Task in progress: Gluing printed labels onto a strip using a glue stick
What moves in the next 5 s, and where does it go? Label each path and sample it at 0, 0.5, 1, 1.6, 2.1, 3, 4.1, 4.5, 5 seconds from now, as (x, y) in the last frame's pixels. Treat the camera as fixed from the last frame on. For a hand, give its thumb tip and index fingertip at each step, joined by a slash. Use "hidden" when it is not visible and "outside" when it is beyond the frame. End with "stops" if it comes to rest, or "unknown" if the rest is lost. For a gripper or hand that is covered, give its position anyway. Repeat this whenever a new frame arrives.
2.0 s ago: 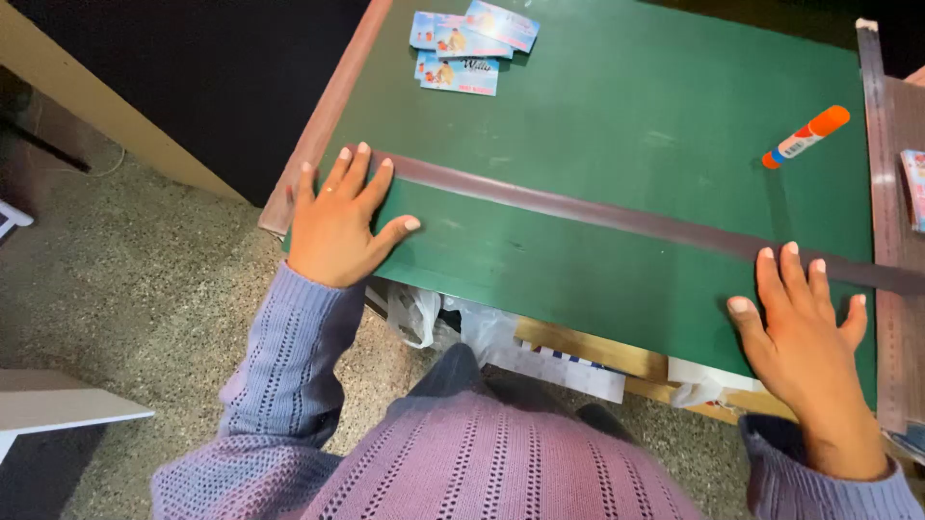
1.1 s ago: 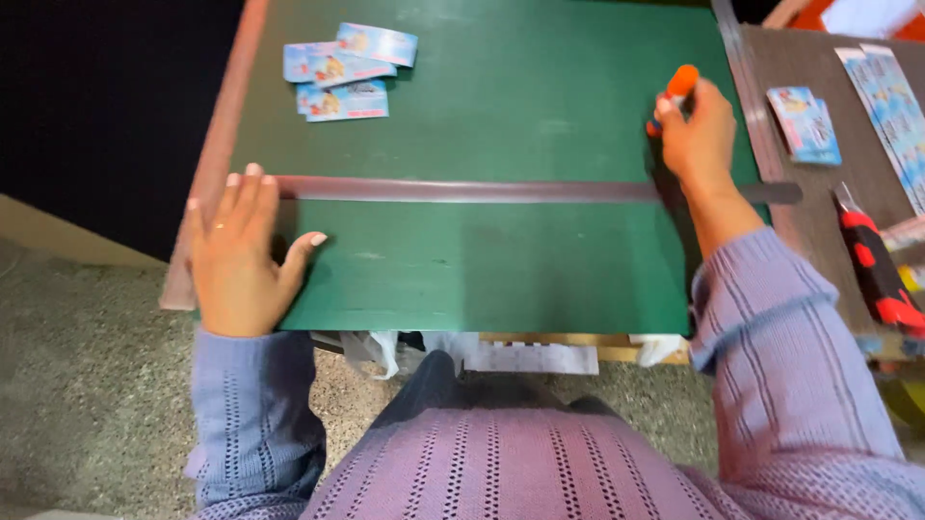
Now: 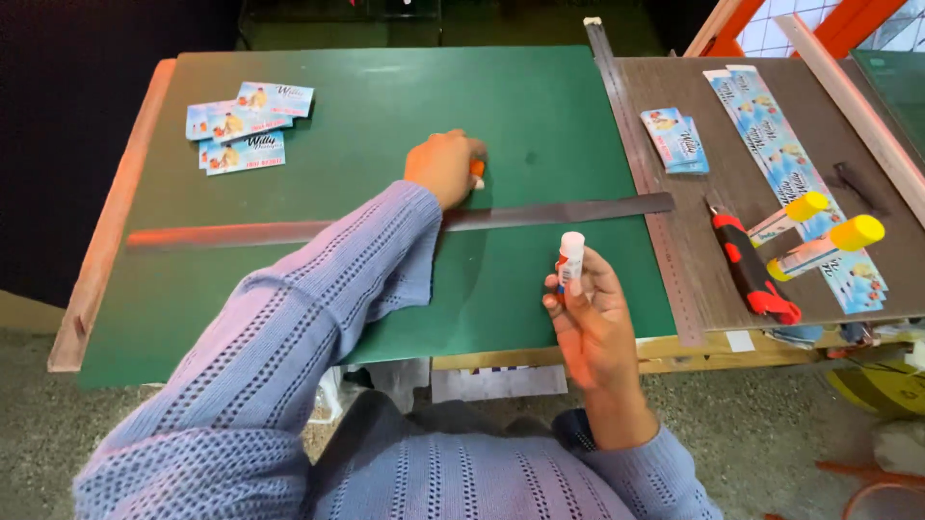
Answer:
white glue stick with orange base: (569, 263) (493, 278) (362, 298) (227, 169) (59, 205) (101, 231) (120, 222) (121, 214) (141, 213)
left hand: (471, 183)/(480, 164) (487, 296)/(479, 271) (367, 319)/(370, 291) outside/(77, 503) (41, 352)/(59, 346) (96, 292)/(86, 252) (103, 293)/(100, 256) (108, 294)/(103, 256) (122, 294)/(113, 256)
right hand: (571, 283)/(576, 251) (512, 295)/(492, 271) (412, 306)/(407, 319) (267, 154)/(272, 147) (91, 219)/(64, 177) (122, 242)/(113, 211) (142, 237)/(122, 202) (140, 229)/(119, 195) (158, 229)/(135, 194)

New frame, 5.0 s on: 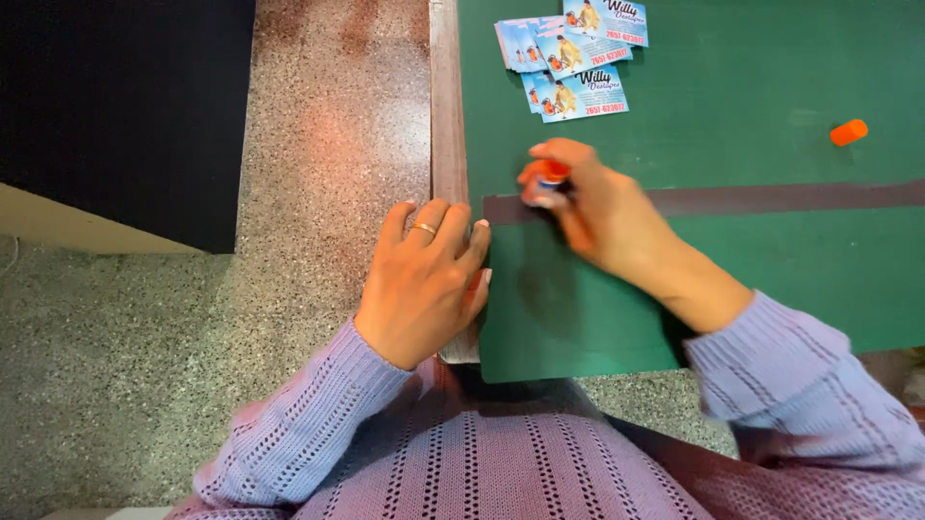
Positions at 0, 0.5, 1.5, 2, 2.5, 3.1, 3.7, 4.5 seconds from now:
white glue stick with orange base: (546, 182) (529, 179) (553, 186) (591, 181) (550, 183) (606, 211) (664, 200) (626, 188)
right hand: (536, 198)/(532, 156) (525, 193)/(519, 150) (551, 202)/(543, 162) (584, 195)/(576, 151) (549, 195)/(541, 156) (603, 223)/(591, 184) (655, 215)/(646, 168) (621, 202)/(616, 160)

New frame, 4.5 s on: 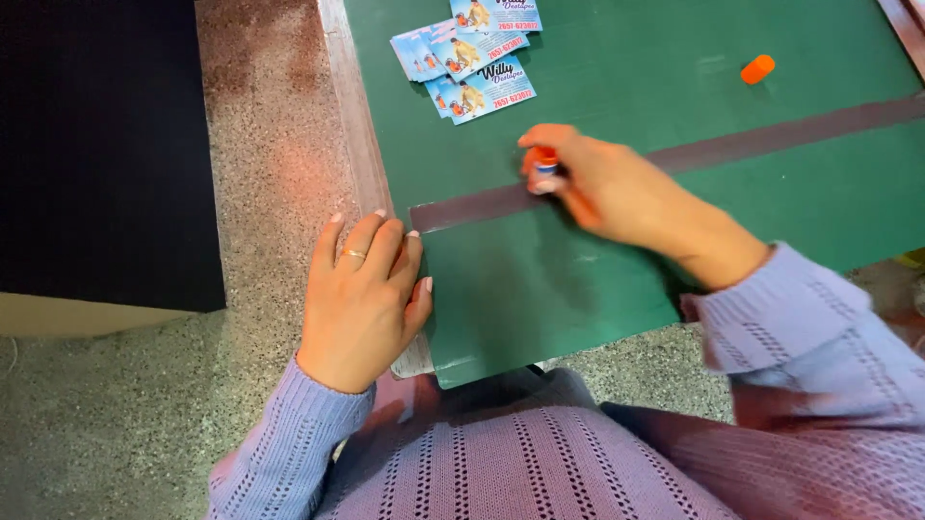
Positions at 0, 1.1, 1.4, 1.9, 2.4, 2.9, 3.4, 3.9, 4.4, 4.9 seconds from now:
white glue stick with orange base: (543, 170) (623, 148) (567, 190) (615, 178) (639, 164) (649, 147) (658, 147) (631, 150) (641, 154) (680, 177)
right hand: (543, 185)/(527, 146) (612, 161)/(608, 120) (582, 197)/(561, 163) (628, 193)/(603, 153) (646, 186)/(627, 141) (642, 167)/(644, 119) (641, 155)/(655, 114) (622, 157)/(632, 117) (639, 163)/(649, 122) (667, 187)/(679, 147)

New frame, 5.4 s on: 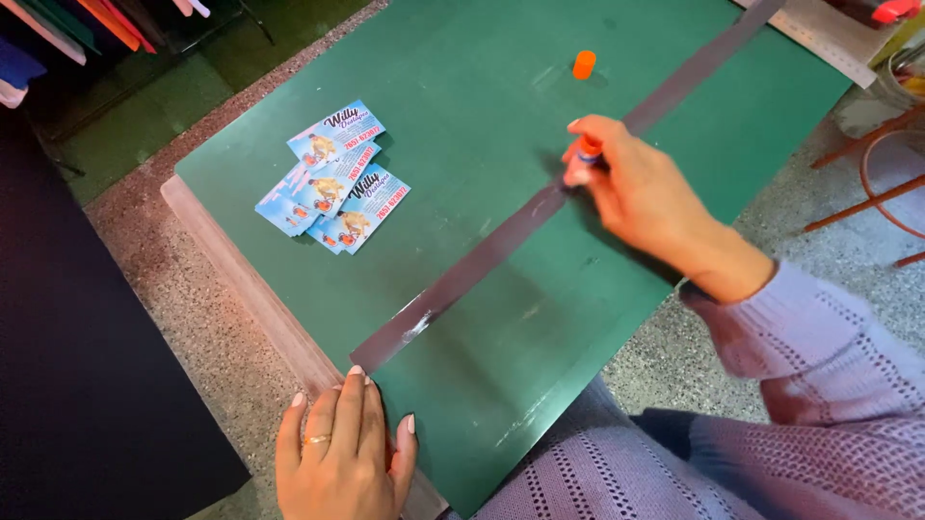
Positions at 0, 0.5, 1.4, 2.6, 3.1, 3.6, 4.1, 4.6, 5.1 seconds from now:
white glue stick with orange base: (582, 160) (530, 187) (568, 150) (567, 179) (601, 123) (609, 122) (617, 109) (651, 112) (632, 116)
right hand: (576, 180)/(566, 138) (531, 195)/(522, 156) (573, 162)/(557, 122) (573, 185)/(563, 143) (613, 144)/(587, 101) (614, 133)/(604, 86) (621, 125)/(608, 81) (638, 128)/(639, 87) (631, 126)/(623, 84)

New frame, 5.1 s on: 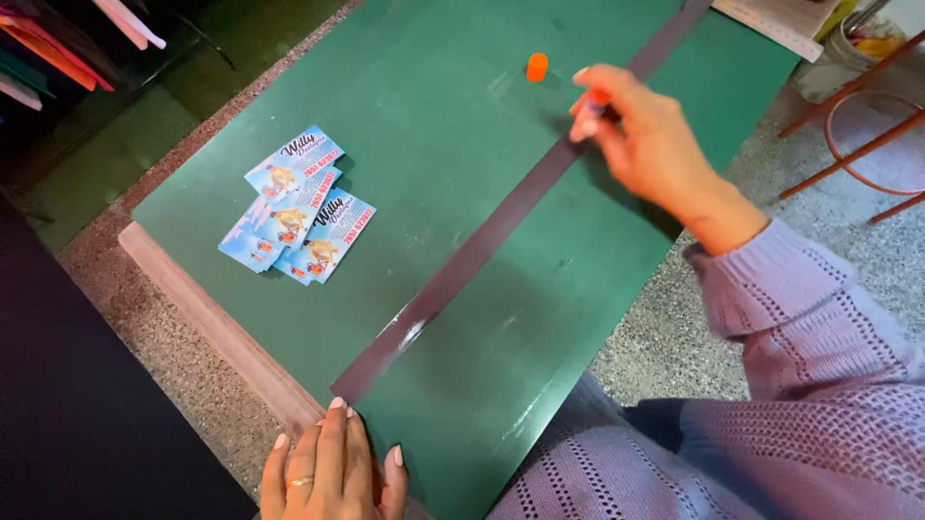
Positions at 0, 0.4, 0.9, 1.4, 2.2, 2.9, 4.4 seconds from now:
white glue stick with orange base: (590, 114) (597, 94) (564, 120) (591, 124) (606, 86) (616, 80) (660, 14)
right hand: (590, 123)/(576, 84) (597, 97)/(589, 56) (581, 126)/(552, 89) (590, 130)/(579, 91) (609, 96)/(593, 58) (619, 83)/(610, 39) (659, 29)/outside

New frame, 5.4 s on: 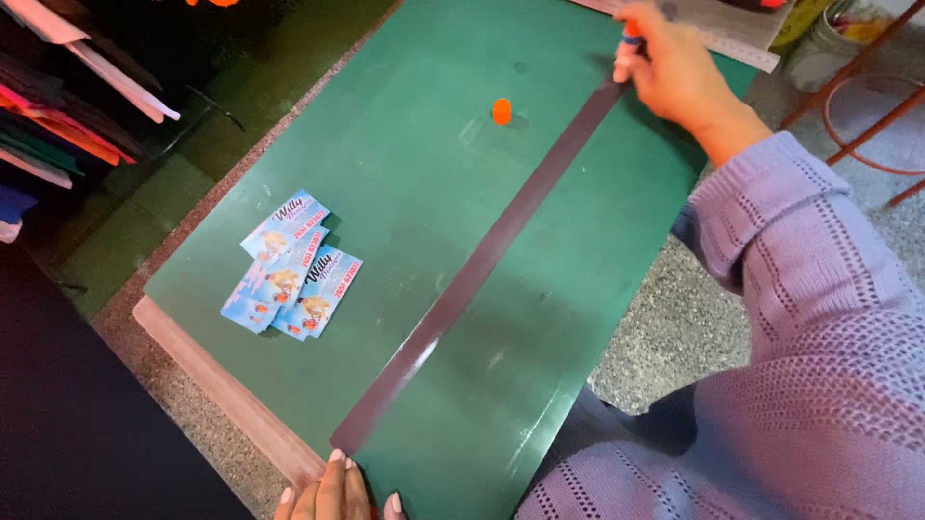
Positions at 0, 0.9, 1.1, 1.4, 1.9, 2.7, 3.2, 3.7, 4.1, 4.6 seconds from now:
white glue stick with orange base: (627, 49) (628, 60) (643, 39) (636, 40) (644, 55) outside (577, 20) (545, 58) stops
left hand: (390, 497)/(352, 464) (397, 496)/(356, 466) (393, 493)/(354, 462) (390, 496)/(354, 462) (390, 493)/(357, 464) (389, 491)/(358, 462) (401, 487)/(378, 455) (396, 489)/(371, 462) (308, 354)/(258, 308) (312, 305)/(278, 303)
right hand: (631, 64)/(616, 25) (635, 65)/(625, 25) (648, 55)/(629, 12) (644, 57)/(628, 12) (647, 65)/(630, 23) (662, 8)/outside (575, 33)/(583, 1) (550, 61)/(569, 9) (539, 75)/outside (494, 199)/(501, 147)

